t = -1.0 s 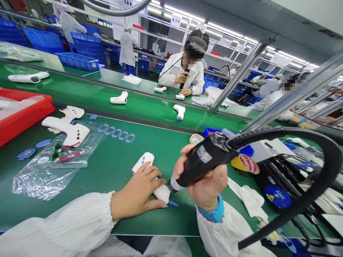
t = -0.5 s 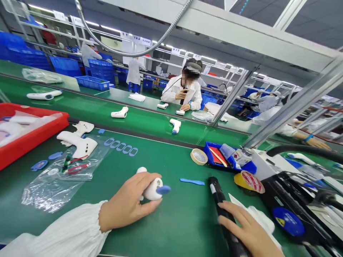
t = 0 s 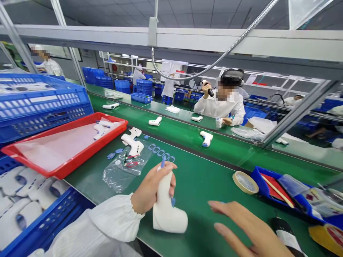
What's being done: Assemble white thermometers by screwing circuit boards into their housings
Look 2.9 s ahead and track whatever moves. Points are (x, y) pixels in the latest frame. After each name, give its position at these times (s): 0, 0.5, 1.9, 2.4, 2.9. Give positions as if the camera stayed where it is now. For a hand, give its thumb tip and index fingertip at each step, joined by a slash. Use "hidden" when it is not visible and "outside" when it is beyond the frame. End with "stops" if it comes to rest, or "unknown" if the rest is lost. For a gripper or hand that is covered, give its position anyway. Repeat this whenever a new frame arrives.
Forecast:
white thermometer with blue trim: (166, 203) (146, 184) (154, 122) stops
white thermometer body with blue buttons: (101, 131) (101, 131) hidden (110, 138) (191, 186)
left hand: (173, 168)/(175, 169) (178, 203)/(181, 163) unknown
right hand: (209, 221)/(200, 198) (170, 186)/(169, 175) (156, 161)/(156, 162) (158, 158)/(156, 158) (205, 168)/(202, 172)

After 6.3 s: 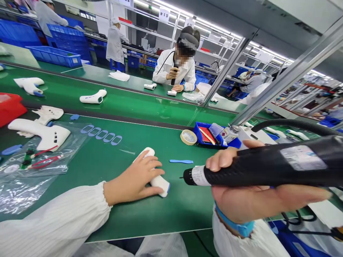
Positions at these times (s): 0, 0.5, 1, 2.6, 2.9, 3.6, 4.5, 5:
black electric screwdriver: (263, 168) (211, 153) (198, 151) (218, 190) (228, 191) (207, 177) stops
white thermometer body with blue buttons: (153, 173) (141, 167) (143, 168) (182, 120) (182, 120) (141, 175) (136, 171) (135, 177)
blue plastic pry tool: (181, 161) (181, 161) (181, 161) (181, 161) (181, 161) (174, 172) (169, 173) (166, 176)
small blue battery cover: (168, 188) (168, 188) hidden hidden hidden (168, 178) (167, 181) (167, 182)
left hand: (162, 188)/(166, 174) (164, 200)/(169, 181) (164, 199)/(166, 180) (181, 134)/(178, 130) (181, 135)/(180, 130) (165, 182)/(165, 167) (161, 184)/(159, 176) (162, 182)/(161, 173)
right hand: (321, 171)/(246, 140) (234, 159)/(198, 141) (215, 160)/(184, 145) (233, 197)/(210, 190) (226, 182)/(213, 179) (179, 171)/(178, 174) (166, 174)/(166, 178) (169, 174)/(169, 175)

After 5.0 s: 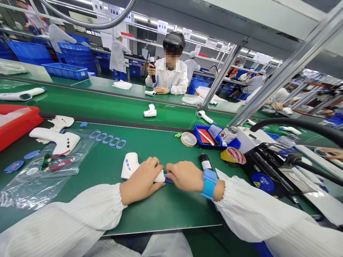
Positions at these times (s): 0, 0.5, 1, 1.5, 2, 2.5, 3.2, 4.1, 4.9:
white thermometer body with blue buttons: (139, 170) (131, 171) (99, 178) (87, 178) (96, 183) (113, 187) (127, 185) (135, 185) (136, 185)
white housing half shell: hidden hidden hidden (149, 188) (151, 138) stops
blue plastic pry tool: (168, 175) (183, 165) stops
small green circuit board: hidden hidden hidden hidden (128, 169) (144, 173) (148, 173) hidden hidden
left hand: (164, 181)/(164, 173) (152, 167)/(146, 152) (126, 218)/(129, 200) (101, 204)/(103, 195) (72, 194)/(71, 196) (97, 200)/(96, 203) (119, 200)/(125, 180) (126, 195)/(138, 206) (125, 194)/(135, 213)
right hand: (171, 173)/(171, 174) (142, 182)/(137, 156) (129, 206)/(129, 202) (139, 208)/(146, 199) (146, 169)/(146, 159) (145, 177)/(144, 165) (153, 175)/(151, 165) (154, 169)/(154, 172) (148, 172)/(153, 172)

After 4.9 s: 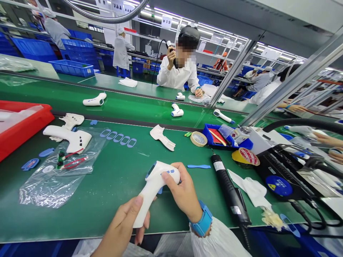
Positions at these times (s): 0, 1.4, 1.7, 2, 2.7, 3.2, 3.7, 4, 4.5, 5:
black electric screwdriver: (229, 191) hidden (233, 179) (210, 148) (176, 142) (172, 140) (210, 147) (198, 149) (175, 147) (168, 145)
white thermometer body with blue buttons: (153, 187) (152, 182) (153, 177) (151, 180) (151, 178) (152, 180) (150, 180) (152, 180) stops
left hand: (142, 195)/(151, 214) (160, 190)/(164, 180) (161, 188)/(165, 188) (148, 191)/(155, 187) (147, 192)/(153, 190) (148, 192)/(154, 191) (148, 183)/(157, 176) (148, 186)/(153, 185) (148, 189)/(152, 187) (149, 189)/(153, 187)

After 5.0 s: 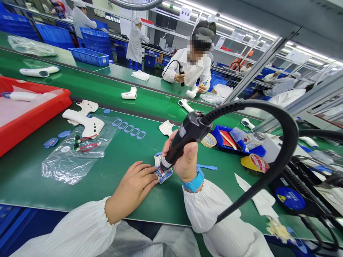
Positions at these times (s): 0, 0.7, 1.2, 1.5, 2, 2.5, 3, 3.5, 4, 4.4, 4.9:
black electric screwdriver: (185, 139) (297, 166) outside (259, 206) (244, 187) stops
white thermometer body with blue buttons: (160, 171) (166, 169) (166, 169) (166, 169) (158, 174) (150, 181) stops
left hand: (156, 180)/(159, 179) (183, 169)/(177, 178) (222, 139)/(220, 140) (212, 147)/(208, 149) (173, 181)/(170, 173) (167, 171)/(160, 165) (165, 168)/(164, 163) (166, 174)/(166, 168) (169, 168)/(167, 172) (168, 177)/(162, 182) (166, 180)/(168, 178)

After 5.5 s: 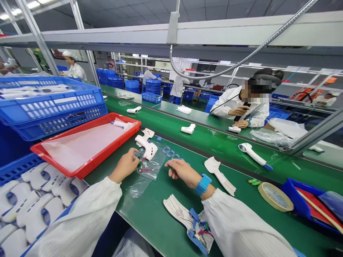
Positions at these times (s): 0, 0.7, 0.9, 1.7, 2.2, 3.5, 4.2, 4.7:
green circuit board with red wires: (139, 155) (142, 152) (159, 165) (169, 170) (167, 173) (156, 191) (161, 179) (142, 191)
short red wire: hidden hidden (166, 176) hidden hidden hidden (195, 185) (150, 169)
left hand: (138, 158)/(139, 153) (141, 159)/(141, 150) (153, 171)/(158, 160) (163, 174)/(169, 168) (159, 180)/(165, 173) (158, 185)/(167, 191) (161, 176)/(164, 179) (149, 193)/(154, 191)
right hand: (168, 160)/(167, 166) (171, 163)/(168, 166) (167, 167)/(164, 171) (169, 174)/(166, 183) (166, 185)/(165, 195) unknown

